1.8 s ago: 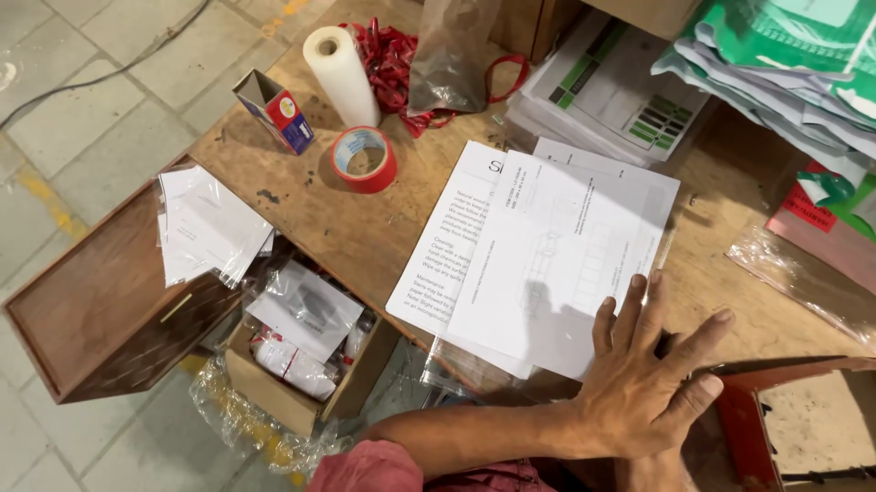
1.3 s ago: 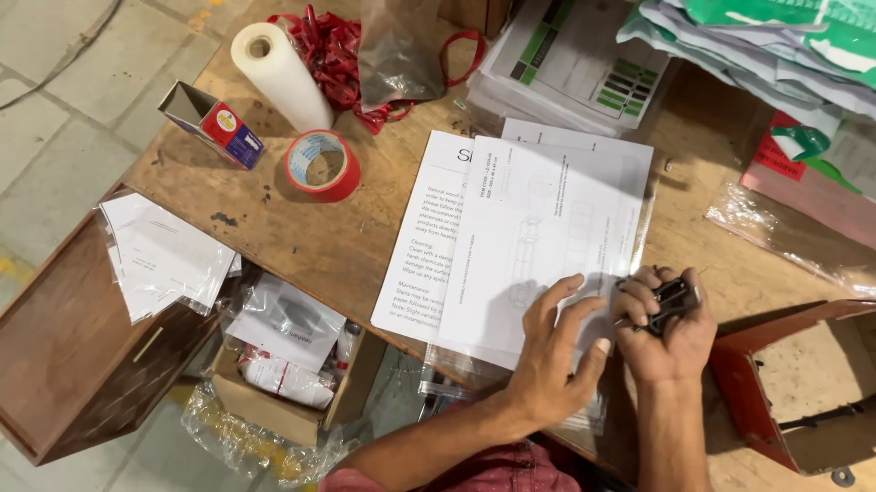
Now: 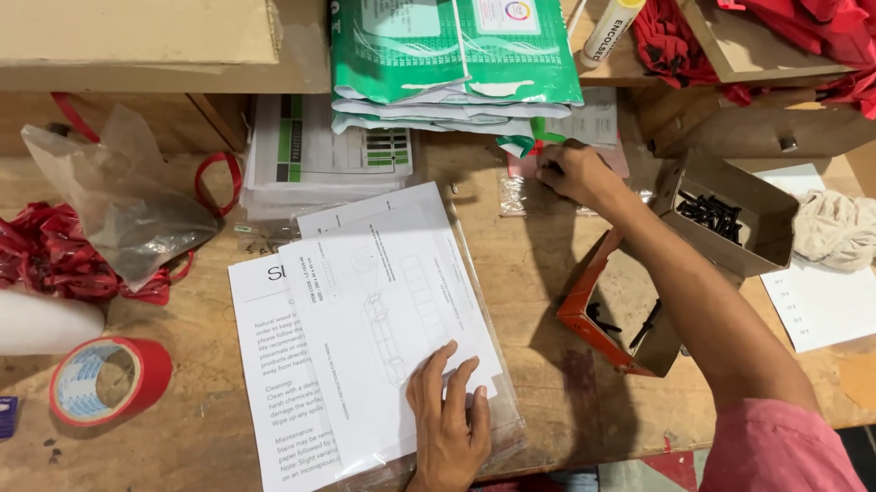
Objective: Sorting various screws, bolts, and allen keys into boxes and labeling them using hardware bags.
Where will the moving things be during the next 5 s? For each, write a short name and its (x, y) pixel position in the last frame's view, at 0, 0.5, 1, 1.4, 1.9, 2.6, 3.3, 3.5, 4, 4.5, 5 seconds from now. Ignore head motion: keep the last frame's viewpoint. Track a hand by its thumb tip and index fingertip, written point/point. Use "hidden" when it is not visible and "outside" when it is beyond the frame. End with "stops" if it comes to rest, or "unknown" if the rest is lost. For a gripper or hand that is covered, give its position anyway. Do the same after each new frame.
bunch of black allen keys: (547, 167) (563, 194) stops
orange cardboard box with a few bolts: (623, 306) (623, 306) (623, 306) (625, 317) (631, 321) (631, 321) (656, 287) (638, 297) (635, 297) (622, 291) (587, 275)
left hand: (480, 391)/(474, 362) (483, 391)/(476, 359) (485, 388)/(476, 356) (479, 388)/(468, 359) (479, 387)/(467, 358) (484, 388)/(473, 359) (488, 385)/(477, 355) (487, 389)/(477, 357) (477, 401)/(471, 373) (398, 454)/(363, 419) (378, 451)/(340, 424)
right hand: (544, 172)/(548, 167) (649, 229)/(640, 209) (699, 318)/(678, 290) (651, 322)/(647, 306) (720, 256)/(721, 212) (703, 220)/(703, 206) (719, 300)/(713, 298) (702, 323)/(697, 327) (737, 348)/(734, 325) (651, 353)/(668, 351) (633, 348)/(640, 338)

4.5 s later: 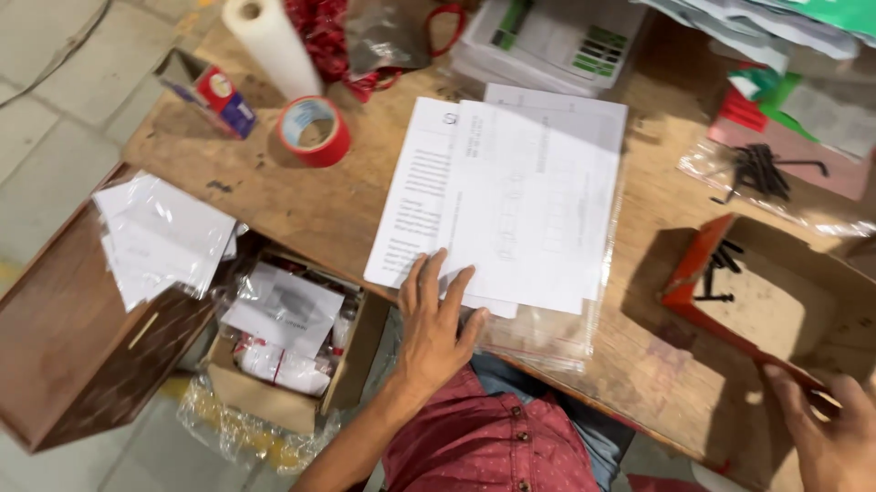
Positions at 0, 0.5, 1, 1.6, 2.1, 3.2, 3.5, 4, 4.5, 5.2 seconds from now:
bunch of black allen keys: (760, 169) (760, 169) (760, 169) (760, 169) (760, 169) (739, 155) (750, 147) (829, 156) (826, 170) (765, 182)
orange cardboard box with a few bolts: (777, 303) (742, 265) (698, 299) (679, 285) (769, 291) stops
red tape roll: (313, 131) (313, 131) (313, 131) (476, 190) (499, 188) stops
left hand: (484, 312)/(469, 270) (468, 304)/(448, 268) (389, 222)/(365, 181) (470, 223)/(475, 198) (560, 325)/(571, 287) (620, 277)/(624, 245) (608, 282)/(613, 252) (643, 257)/(652, 229) (727, 162)/(734, 157) (729, 194)/(739, 165)
right hand: (777, 380)/(800, 390) (759, 359)/(774, 355) (713, 376)/(735, 377) (696, 370)/(712, 363) (773, 405)/(844, 383) (763, 178)/(739, 142) (759, 163)/(740, 138) (814, 158)/(824, 138) (817, 171)/(826, 156) (834, 268)/outside

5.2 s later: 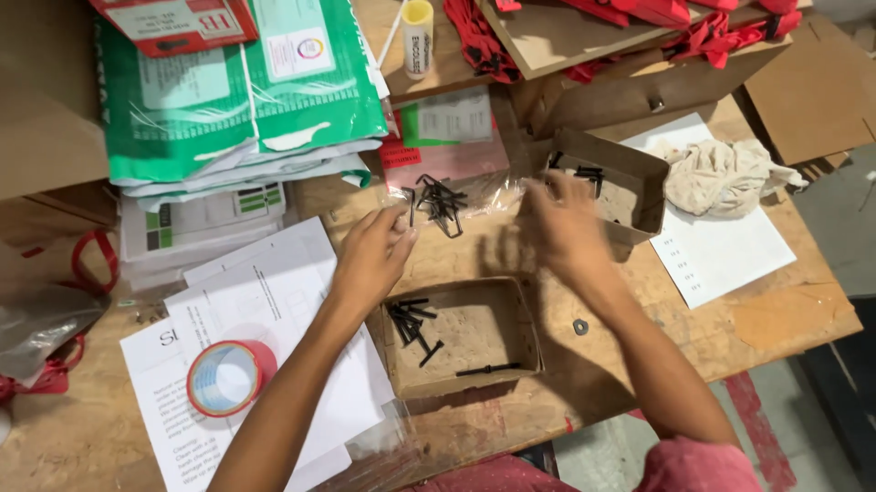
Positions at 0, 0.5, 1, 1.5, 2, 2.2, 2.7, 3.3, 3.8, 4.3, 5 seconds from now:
orange cardboard box with a few bolts: (458, 336) (458, 336) (458, 336) (458, 336) (458, 336) (458, 336) (458, 336) (458, 336) (458, 336) (483, 297) (493, 272)
brown cardboard box with many black screws: (609, 184) (599, 181) (419, 334) (433, 353) (442, 365) (420, 397) (407, 407) (388, 437) (365, 444) (369, 427) (401, 410)
red zippered hardware pouch: hidden hidden outside outside outside outside (541, 172) (378, 194) (358, 156) stops
left hand: (412, 234)/(405, 206) (388, 368)/(379, 336) (372, 395)/(322, 316) unknown
right hand: (520, 227)/(526, 181) (621, 239)/(626, 239) (515, 342)/(491, 334) outside outside outside (577, 210)/(589, 201) (414, 200)/(405, 168) (466, 201)/(463, 187) (544, 266)/(550, 268) (571, 294)/(574, 282)

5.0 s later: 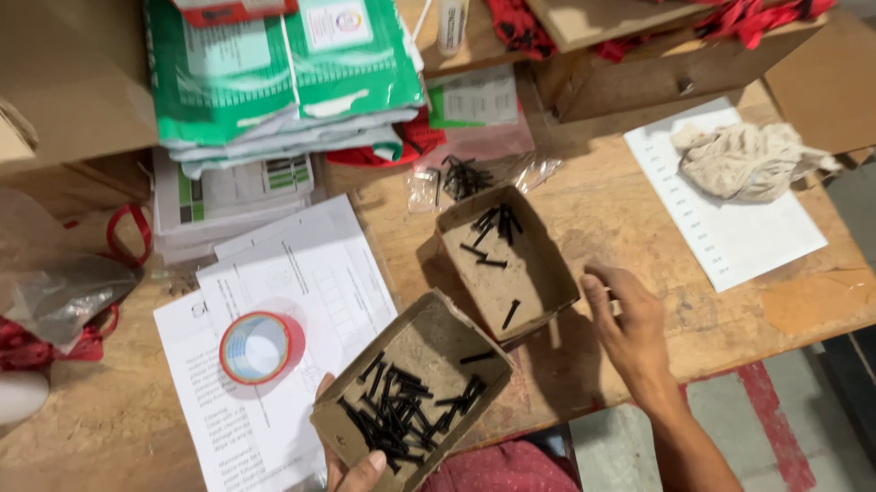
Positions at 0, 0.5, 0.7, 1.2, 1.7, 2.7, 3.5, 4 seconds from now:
orange cardboard box with a few bolts: (508, 262) (508, 262) (508, 262) (499, 262) (500, 258) (596, 217) (600, 223) (600, 223)
brown cardboard box with many black screws: (412, 394) (399, 392) (397, 384) (407, 376) (403, 374) (426, 307) (334, 228) (334, 228)
red zippered hardware pouch: (397, 145) (397, 145) (397, 145) (397, 145) (397, 145) (397, 145) (397, 145) (416, 144)
left hand: (382, 455)/(327, 380) (370, 462)/(320, 387) (375, 460)/(324, 391) (391, 442)/(328, 389) (391, 439)/(327, 388) (422, 369)/(358, 342) (393, 415)/(334, 371) (366, 440)/(356, 404)
right hand: (584, 279)/(587, 268) (595, 304)/(598, 290) (567, 317)/(590, 272) (534, 336)/(539, 308) (538, 323)/(541, 306) (610, 294)/(627, 268) (514, 209)/(504, 198) (442, 151)/(450, 138)

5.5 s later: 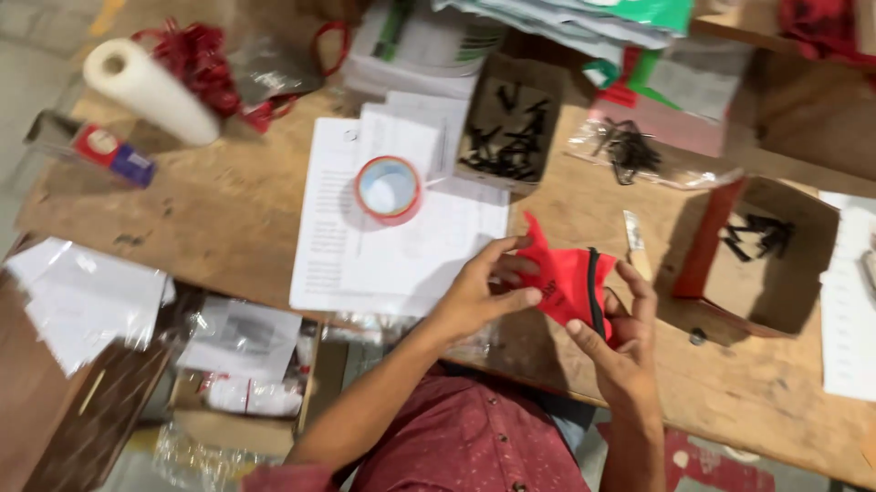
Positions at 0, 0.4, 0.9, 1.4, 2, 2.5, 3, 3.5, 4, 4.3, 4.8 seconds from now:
red zippered hardware pouch: (568, 283) (585, 294) (546, 313) (553, 294) (550, 270) (608, 227) (564, 207) (620, 243) (552, 243) (540, 248) (522, 247)
left hand: (539, 302)/(530, 238) (554, 300)/(548, 249) (533, 300)/(525, 238) (523, 288)/(513, 233) (520, 261)/(501, 204) (586, 284)/(576, 257) (578, 293)/(579, 289) (545, 286)/(549, 272) (547, 305)/(550, 282) (532, 308)/(538, 287) (536, 251)/(538, 232)
right hand: (575, 323)/(625, 265) (644, 325)/(649, 292) (614, 320)/(615, 302) (611, 308)/(633, 281) (614, 294)/(620, 286) (589, 304)/(612, 291) (585, 306)/(609, 279) (638, 297)/(648, 284) (656, 289)/(671, 275) outside outside

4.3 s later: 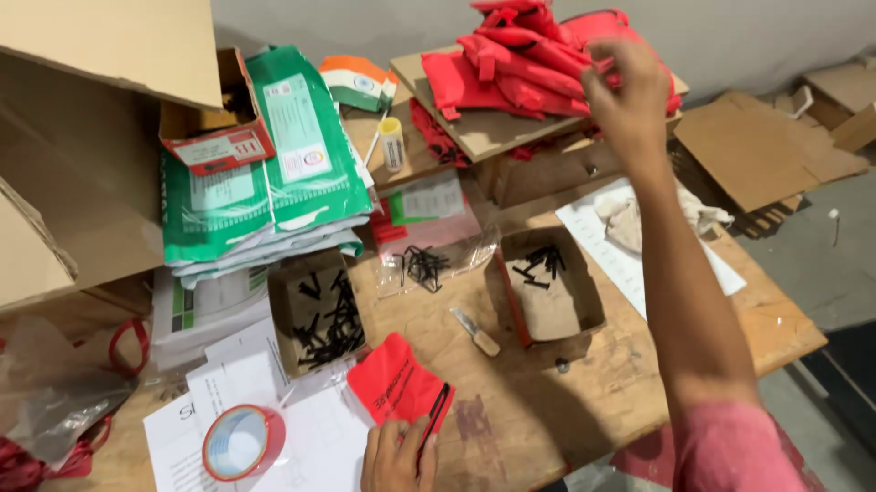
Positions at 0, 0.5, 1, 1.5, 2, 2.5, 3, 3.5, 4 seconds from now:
red zippered hardware pouch: hidden (539, 28) (605, 124) (547, 341) (605, 359) (683, 426) (701, 440) (693, 444) (663, 431)
left hand: (430, 441)/(422, 419) (417, 375)/(408, 359) (437, 397)/(427, 375) (524, 331)/(519, 305) (583, 387)/(587, 353) (632, 443)/(655, 413) (652, 445)/(666, 416) (647, 447)/(656, 423) (621, 421)/(624, 399)
right hand: (581, 84)/(586, 60) (572, 6)/(559, 1) (662, 50)/(654, 49) (583, 321)/(603, 301) (594, 379)/(607, 373) (660, 446)/(675, 447) (673, 461)/(686, 462) (669, 467)/(678, 472) (672, 457)/(684, 459)

